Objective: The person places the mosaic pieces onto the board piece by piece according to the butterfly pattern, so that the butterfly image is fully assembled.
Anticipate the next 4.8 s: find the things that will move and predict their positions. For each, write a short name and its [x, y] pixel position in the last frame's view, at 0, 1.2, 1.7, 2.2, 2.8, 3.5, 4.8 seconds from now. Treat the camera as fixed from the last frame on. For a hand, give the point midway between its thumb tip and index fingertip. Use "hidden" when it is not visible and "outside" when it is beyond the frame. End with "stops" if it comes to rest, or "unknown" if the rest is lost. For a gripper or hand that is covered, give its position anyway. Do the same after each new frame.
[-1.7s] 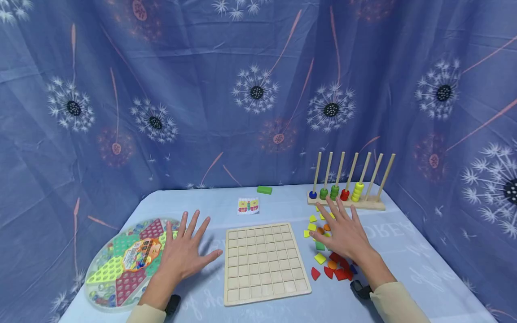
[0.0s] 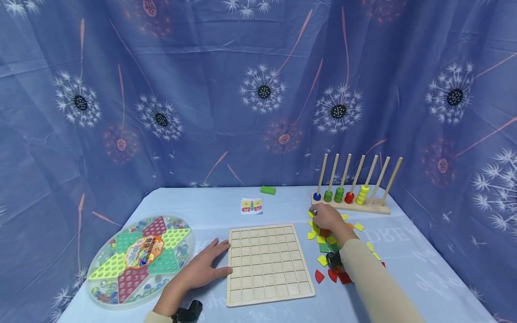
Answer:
yellow mosaic piece: [311, 214] [305, 214] [301, 216] [277, 220] [254, 232] [239, 239] [236, 243]
right hand: [313, 217] [305, 217] [301, 218] [278, 222] [254, 235] [239, 243] [240, 239]

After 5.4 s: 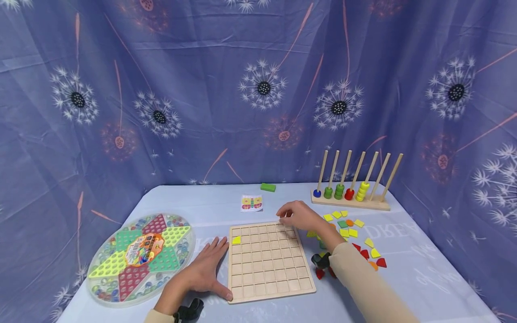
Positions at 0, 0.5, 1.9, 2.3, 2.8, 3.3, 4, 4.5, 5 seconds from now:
yellow square mosaic piece: [328, 217] hidden [317, 216] [301, 218] [280, 223] [258, 229] [245, 238] stops
right hand: [279, 220] [320, 215] [318, 218] [302, 219] [280, 225] [258, 230] [245, 240] [245, 243] [268, 230]

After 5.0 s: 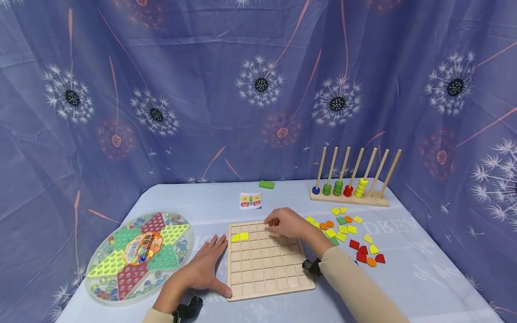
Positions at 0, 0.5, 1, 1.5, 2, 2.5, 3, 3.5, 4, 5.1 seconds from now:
yellow mosaic piece: [309, 219] [307, 219] [304, 220] [300, 218] [294, 217] [268, 225] [252, 234] stops
right hand: [267, 228] [311, 221] [305, 224] [301, 222] [293, 222] [268, 229] [252, 237] [251, 238] [275, 225] [331, 226]

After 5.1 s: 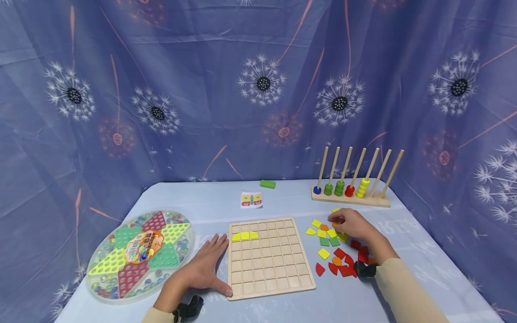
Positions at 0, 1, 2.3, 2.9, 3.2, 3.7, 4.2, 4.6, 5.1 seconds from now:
orange round mosaic piece: hidden hidden [301, 221] [273, 229] [265, 231] stops
right hand: [332, 226] [320, 226] [302, 226] [274, 233] [266, 236] [266, 236] [284, 228] [300, 225] [313, 229]

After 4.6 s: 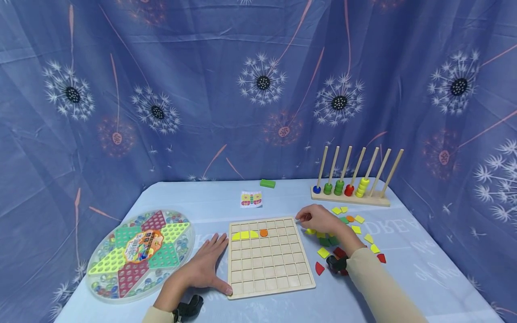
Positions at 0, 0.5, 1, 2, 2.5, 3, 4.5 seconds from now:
yellow mosaic piece: [310, 231] [310, 231] [307, 232] [304, 233] [304, 229] [285, 228] [274, 232]
right hand: [300, 224] [313, 229] [311, 233] [305, 237] [306, 233] [285, 232] [292, 228]

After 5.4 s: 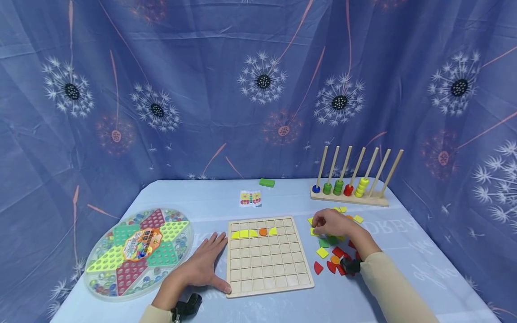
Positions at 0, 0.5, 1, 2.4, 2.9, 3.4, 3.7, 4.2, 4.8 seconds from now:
yellow square mosaic piece: [313, 231] [311, 230] [289, 226] [281, 230] stops
yellow mosaic piece: [343, 209] [343, 209] [343, 209] hidden hidden hidden hidden [308, 220] [291, 228]
right hand: [315, 233] [312, 234] [289, 230] [321, 209] [341, 213] [334, 215] [324, 217] [306, 223] [289, 231]

